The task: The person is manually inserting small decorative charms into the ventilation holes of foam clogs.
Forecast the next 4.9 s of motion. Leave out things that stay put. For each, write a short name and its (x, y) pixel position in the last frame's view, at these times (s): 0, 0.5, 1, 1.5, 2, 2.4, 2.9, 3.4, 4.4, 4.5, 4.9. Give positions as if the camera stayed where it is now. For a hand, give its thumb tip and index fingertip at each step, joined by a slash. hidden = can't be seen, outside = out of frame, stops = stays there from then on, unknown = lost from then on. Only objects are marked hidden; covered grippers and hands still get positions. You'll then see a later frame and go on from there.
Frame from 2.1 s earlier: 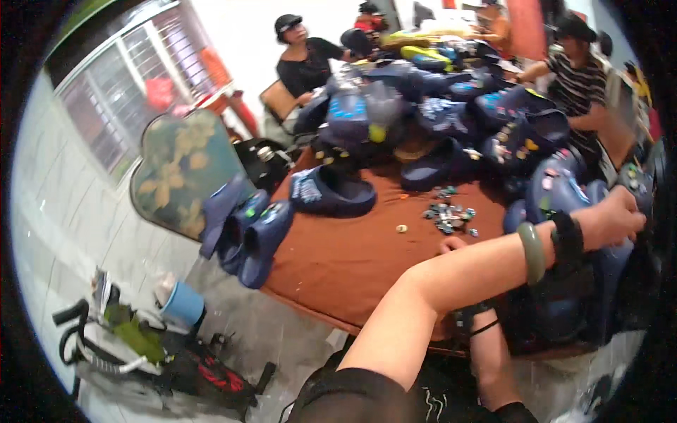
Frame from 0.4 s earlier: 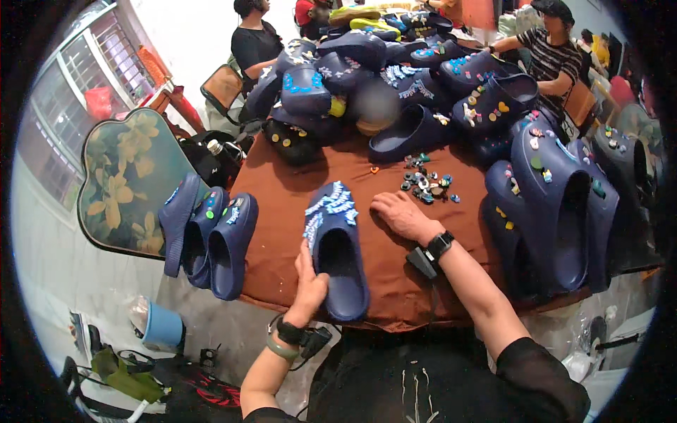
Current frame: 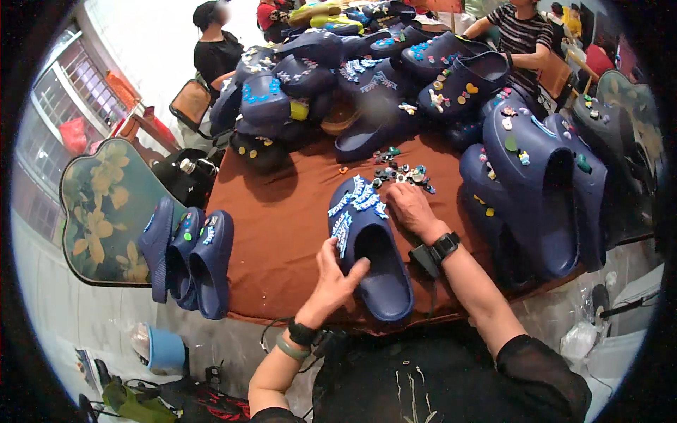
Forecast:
navy clog with several blue-white lettering charms: (368, 245) (361, 243) (245, 194) (247, 183) stops
navy foam clog: (157, 243) (157, 243) (157, 243) (166, 230) (146, 253) (317, 262) (383, 256) (384, 262) (388, 261) stops
blue-white lettering charm: hidden hidden hidden hidden hidden (310, 220) (386, 219) hidden hidden hidden hidden
small red charm: hidden hidden hidden hidden hidden (311, 200) (381, 201) (381, 201) (381, 201) (381, 201) hidden
small round white, blue and pink charm: hidden hidden hidden hidden hidden (294, 209) (369, 203) stops
left hand: (367, 263)/(333, 238) (340, 256)/(324, 220) (227, 198)/(210, 205) (183, 221)/(163, 225) (155, 264)/(152, 265) (335, 278)/(334, 279) (355, 244)/(355, 243) (370, 246)/(368, 230) (365, 235)/(354, 251) (350, 228)/(342, 247) (375, 218)/(352, 206)
right hand: (391, 202)/(389, 195) (397, 199)/(398, 195) (392, 204)/(392, 199) (400, 200)/(398, 194) (390, 203)/(388, 195) (398, 200)/(394, 192) (397, 194)/(395, 188) (385, 226)/(380, 229) (401, 187)/(401, 204) (401, 183)/(407, 202) (382, 202)/(379, 185)

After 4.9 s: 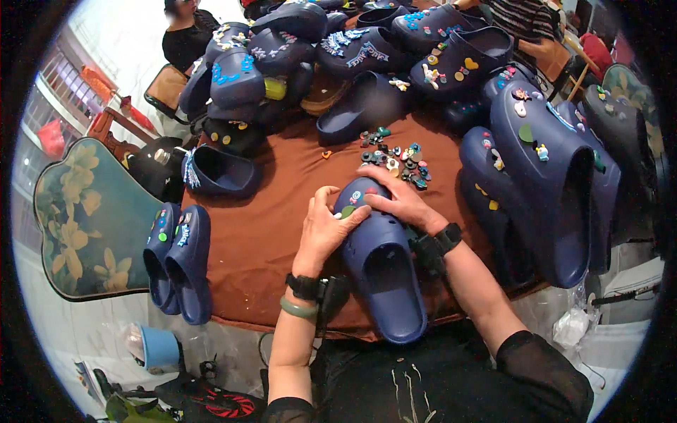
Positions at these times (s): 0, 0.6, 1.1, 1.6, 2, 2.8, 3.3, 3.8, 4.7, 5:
navy foam clog: (381, 259) (377, 263) (377, 267) (391, 273) (390, 275) (387, 275) (389, 276) (388, 275) (380, 275) (380, 275)
blue-white lettering charm: hidden hidden hidden hidden hidden hidden hidden hidden (403, 221) (410, 204)
left hand: (362, 208)/(335, 194) (347, 200)/(343, 202) (330, 195)/(332, 199) (369, 213)/(340, 217) (363, 208)/(344, 204) (348, 198)/(342, 202) (349, 199)/(342, 204) (350, 199)/(342, 203) (313, 185)/(324, 191) (307, 193)/(317, 181)
right hand: (369, 191)/(365, 170) (364, 193)/(361, 177) (366, 193)/(363, 181) (365, 211)/(358, 190) (363, 198)/(361, 195) (368, 207)/(361, 191) (366, 210)/(367, 210) (365, 214)/(383, 210) (403, 236)/(391, 201) (406, 214)/(402, 202)

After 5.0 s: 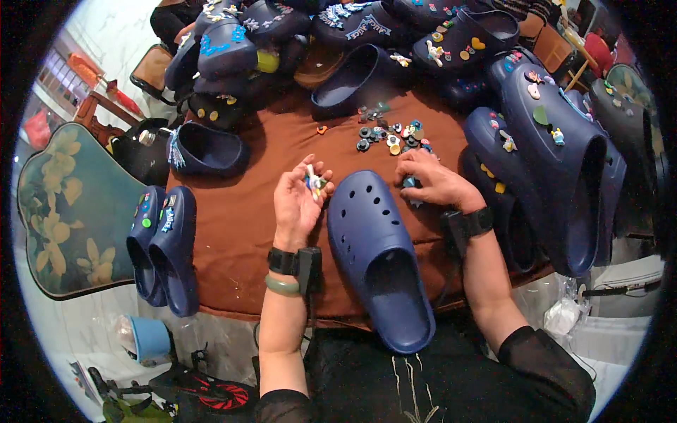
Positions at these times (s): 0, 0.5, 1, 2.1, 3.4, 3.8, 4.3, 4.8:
blue-white lettering charm: (410, 185) hidden hidden (416, 192) hidden hidden (341, 243) (350, 245)
white and blue bunny charm: (314, 182) (333, 168) (377, 188) (398, 213) stops
left hand: (301, 171)/(312, 158) (333, 169)/(328, 159) (348, 174)/(349, 171) (376, 253)/(388, 218) (387, 187)/(403, 178) (423, 161)/(415, 161) (334, 236)/(347, 227) (345, 243)/(341, 249)
right hand: (407, 196)/(403, 182) (375, 172)/(370, 164) (386, 188)/(376, 183) (397, 162)/(383, 170) (416, 130)/(410, 138) (417, 135)/(410, 142) (419, 136)/(414, 143) (413, 140)/(409, 146)

